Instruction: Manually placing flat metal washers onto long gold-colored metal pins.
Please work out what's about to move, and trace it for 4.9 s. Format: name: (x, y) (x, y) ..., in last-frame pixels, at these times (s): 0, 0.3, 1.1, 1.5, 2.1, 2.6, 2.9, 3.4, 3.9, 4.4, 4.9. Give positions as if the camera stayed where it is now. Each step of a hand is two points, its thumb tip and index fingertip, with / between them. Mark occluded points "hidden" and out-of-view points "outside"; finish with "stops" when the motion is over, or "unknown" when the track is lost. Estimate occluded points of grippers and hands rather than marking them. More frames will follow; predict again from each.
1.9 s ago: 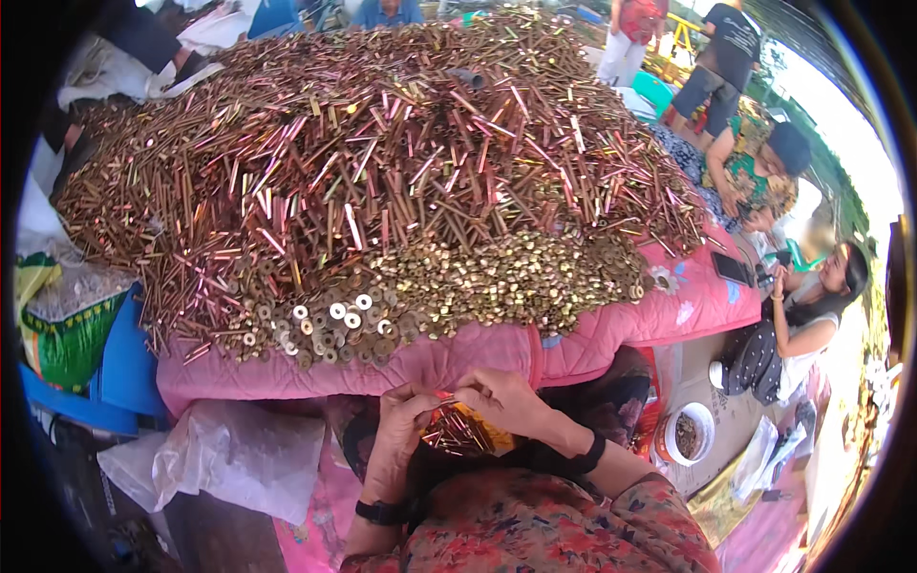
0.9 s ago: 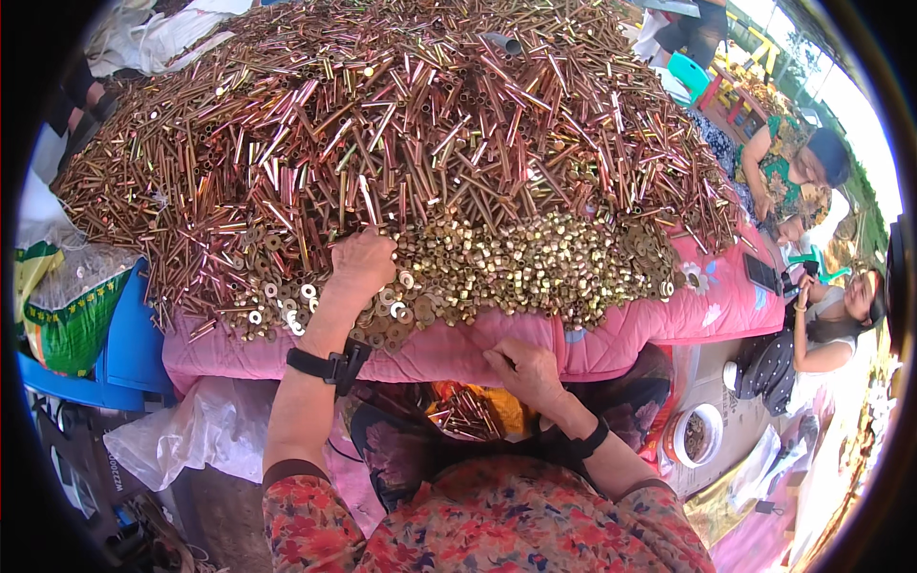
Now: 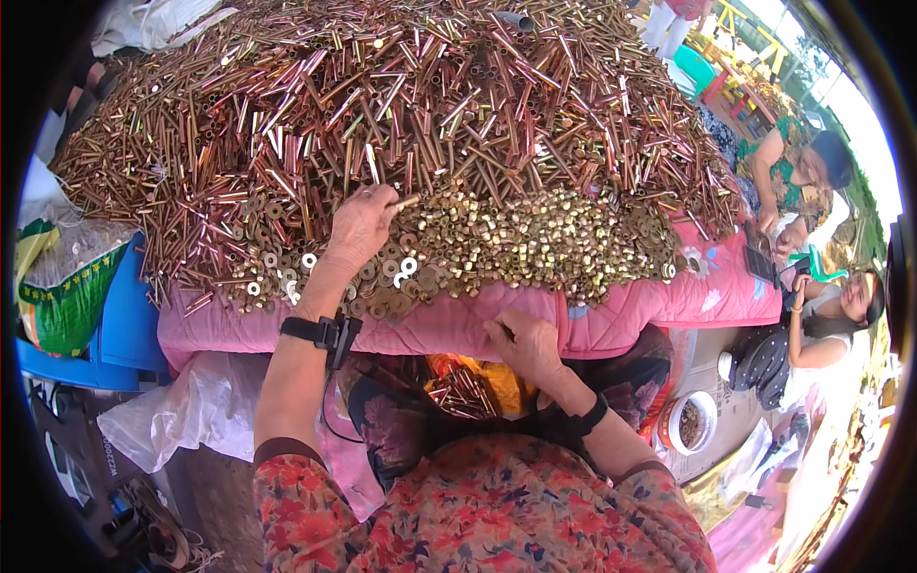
long gold metal pin: (403, 203) (347, 185) (432, 313) (414, 320) (422, 325) (427, 329) (417, 324) (424, 334) (422, 339) (431, 340) (441, 356)
copper-colored metal sleeve: hidden hidden hidden hidden hidden (549, 165) (488, 251) (466, 307) (473, 307) (470, 315) (450, 350)
flat metal washer: hidden hidden (449, 293) (414, 320) (427, 313) (432, 315) (427, 310) (439, 325) (436, 330) (439, 334) hidden
left hand: (386, 209)/(386, 202) (354, 188)/(358, 188) (425, 314)/(427, 316) (404, 322)/(403, 325) (411, 326)/(410, 329) (418, 326)/(417, 330) (408, 322)/(406, 325) (414, 330)/(414, 331) (411, 335)/(411, 335) (420, 342)/(420, 340) (430, 333)/(441, 335)
right hand: (490, 326)/(499, 329) (447, 302)/(449, 295) (454, 294)/(459, 293) (474, 246)/(476, 244) (500, 172)/(514, 165) (546, 171)/(549, 168) (520, 238)/(505, 241) (487, 286)/(479, 292) (497, 283)/(489, 292) (500, 290)/(492, 298) (464, 326)/(463, 324)

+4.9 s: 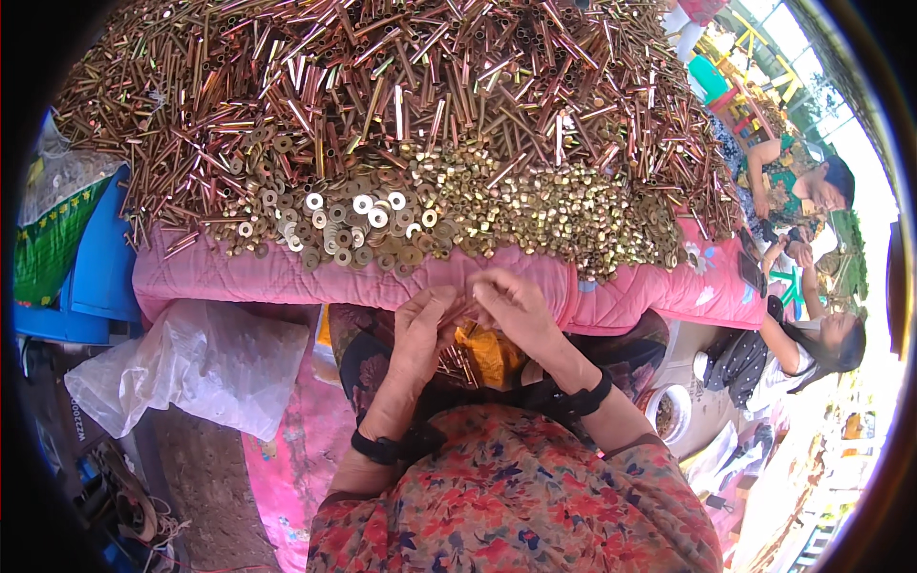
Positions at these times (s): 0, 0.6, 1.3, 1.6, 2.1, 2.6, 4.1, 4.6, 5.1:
long gold metal pin: (450, 317) (438, 295) (456, 305) (463, 302) (470, 301) (485, 310) hidden hidden hidden
long gold metal pin: hidden hidden hidden hidden hidden hidden hidden (340, 147) (403, 116)
copper-colored metal sleeve: (460, 311) (446, 287) (466, 298) (473, 296) (483, 295) (492, 309) hidden hidden hidden
small gold nut: hidden (480, 257) (508, 273) (509, 278) (507, 285) hidden hidden hidden hidden
left hand: (441, 291)/(452, 294) (430, 292)/(428, 297) (456, 294)/(455, 298) (460, 293)/(458, 295) (469, 295)/(461, 301) (483, 307)/(476, 307) (352, 151)/(344, 142) (346, 149)/(338, 143) (415, 117)/(403, 113)
right hand: (478, 286)/(475, 285) (486, 268)/(489, 254) (517, 278)/(503, 267) (523, 276)/(511, 268) (512, 294)/(512, 280) (513, 289)/(520, 298) (496, 271)/(510, 274) stops

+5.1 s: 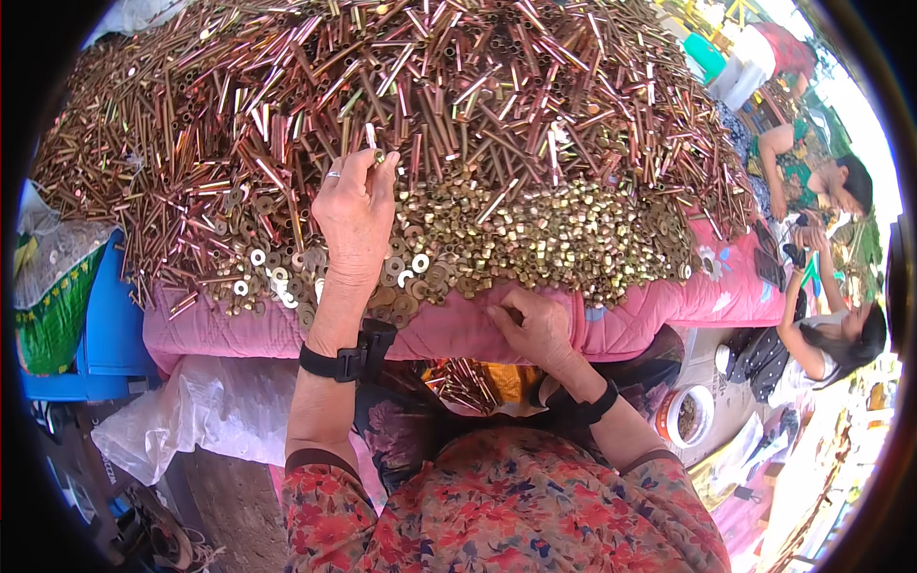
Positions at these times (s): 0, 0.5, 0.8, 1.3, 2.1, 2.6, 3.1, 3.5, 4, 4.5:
long gold metal pin: (377, 162) (367, 305) (421, 347) (442, 336) (458, 315) (436, 321) (441, 323) (449, 337) (413, 340) (425, 341)
copper-colored metal sleeve: hidden hidden hidden hidden hidden hidden (477, 273) (480, 306) (416, 334) (429, 333)
flat metal washer: hidden hidden hidden hidden (467, 291) (435, 324) (438, 327) (449, 337) hidden hidden
left hand: (390, 161)/(377, 159) (353, 274)/(372, 261) (409, 330)/(418, 318) (436, 333)/(440, 327) (449, 319)/(449, 324) (425, 325)/(428, 332) (428, 328)/(430, 328) (436, 339)/(438, 338) (404, 339)/(411, 340) (416, 340)/(419, 341)
right hand: (495, 310)/(507, 309) (462, 294)/(469, 286) (479, 282)/(483, 279) (489, 279)/(493, 278) (478, 300)/(476, 288) (493, 201)/(514, 184) (485, 263)/(486, 254) (495, 291)/(492, 286) (444, 302)/(450, 296) (473, 312)/(476, 305)

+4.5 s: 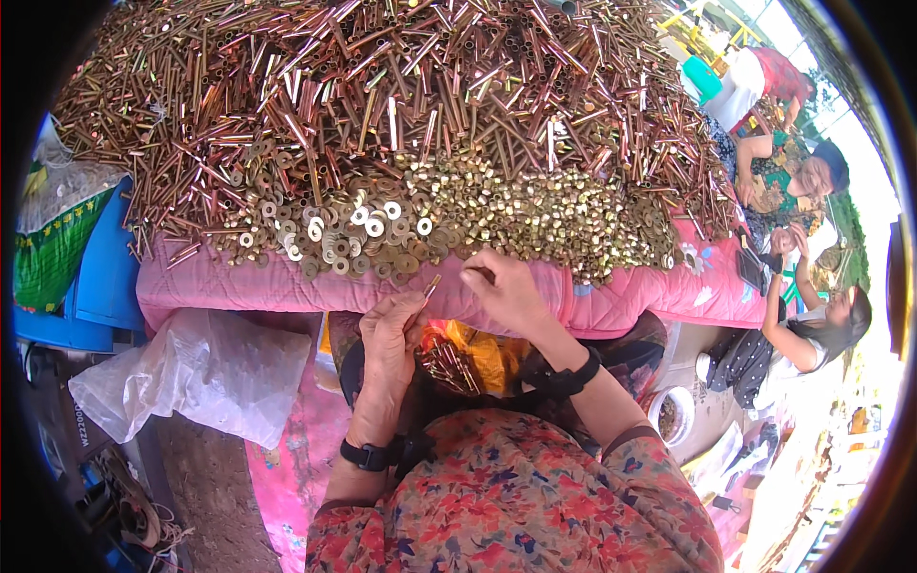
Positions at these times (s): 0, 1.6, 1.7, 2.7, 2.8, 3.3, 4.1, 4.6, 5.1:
long gold metal pin: (424, 298) (462, 306) (462, 309) (465, 322) (461, 324) (464, 324) hidden hidden hidden
copper-colored metal sleeve: (428, 291) (471, 300) (471, 302) (471, 319) (467, 322) (470, 322) hidden hidden hidden
small gold nut: (464, 266) (488, 285) (487, 289) hidden hidden hidden hidden hidden hidden
left hand: (416, 296)/(418, 299) (452, 300)/(454, 302) (455, 302)/(456, 304) (458, 319)/(456, 318) (455, 319)/(453, 319) (454, 320)/(453, 321) (369, 133)/(357, 137) (367, 119)/(356, 130) (385, 256)/(398, 256)
right hand: (471, 278)/(474, 272) (496, 289)/(486, 278) (495, 294)/(487, 279) (481, 310)/(487, 316) (481, 315)/(494, 308) (480, 313)/(492, 317) (484, 291)/(499, 297) (474, 281)/(485, 281) (431, 232)/(433, 227)

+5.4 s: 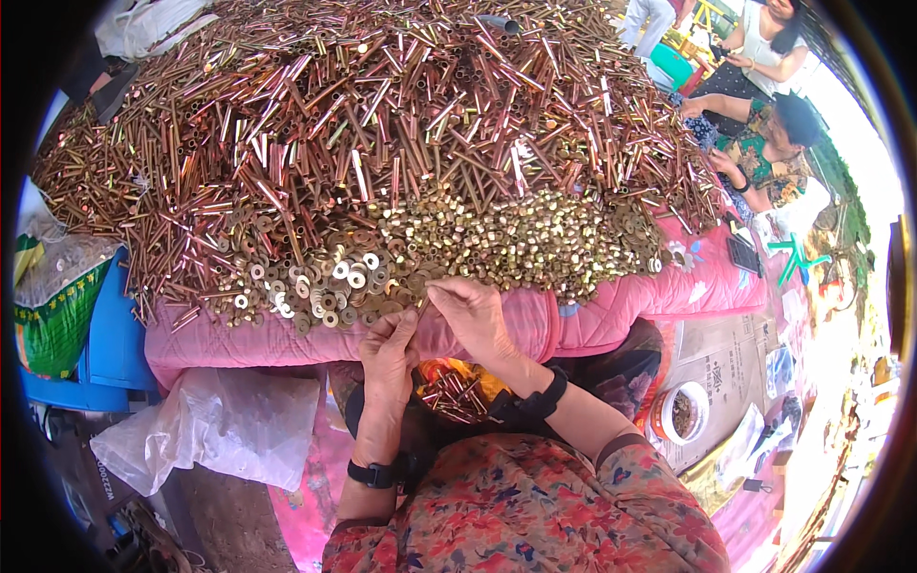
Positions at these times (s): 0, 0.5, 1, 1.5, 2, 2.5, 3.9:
long gold metal pin: (418, 314) (421, 314) (416, 317) (419, 317) (416, 320) (423, 318) (417, 335)
copper-colored metal sleeve: hidden hidden hidden hidden hidden (457, 272) (423, 327)
flat metal washer: (430, 291) (421, 314) (415, 320) (418, 321) (415, 326) (419, 324) hidden
left hand: (410, 313)/(415, 319) (411, 316)/(410, 322) (405, 322)/(405, 327) (407, 322)/(408, 327) (403, 328)/(406, 331) (409, 326)/(411, 330) (408, 337)/(411, 333)
right hand: (433, 294)/(427, 287) (470, 224)/(473, 213) (492, 170)/(507, 157) (496, 180)/(502, 186) (468, 219)/(470, 201) (458, 264)/(462, 247) (450, 308)/(444, 299)

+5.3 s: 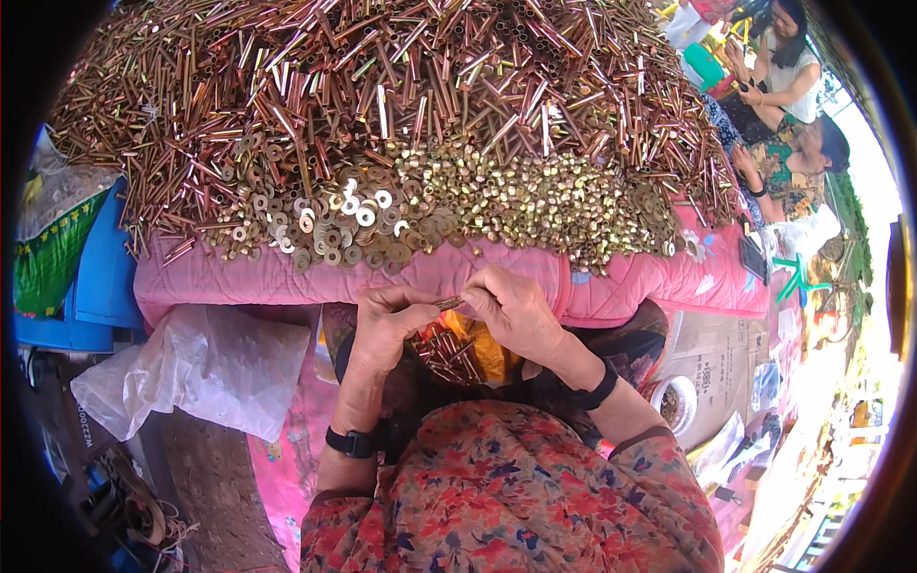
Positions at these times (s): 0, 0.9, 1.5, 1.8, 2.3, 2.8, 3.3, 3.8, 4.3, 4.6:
long gold metal pin: hidden hidden hidden hidden hidden (292, 263) (299, 251) (251, 194) (284, 167) (328, 145)
left hand: (436, 308)/(436, 302) (441, 310)/(442, 304) (331, 137)/(324, 138) (347, 134)/(330, 135) (353, 142)/(339, 155) (284, 278)/(291, 244) (291, 268)/(297, 239) (273, 205)/(275, 196) (292, 184)/(295, 168) (337, 166)/(339, 149)
right hand: (467, 290)/(475, 288) (468, 294)/(479, 304) (483, 268)/(500, 271) (482, 263)/(496, 269) (483, 264)/(497, 269) (318, 200)/(322, 170) (298, 199)/(304, 163) (298, 189)/(296, 167) (304, 178)/(303, 156) (343, 158)/(346, 133)

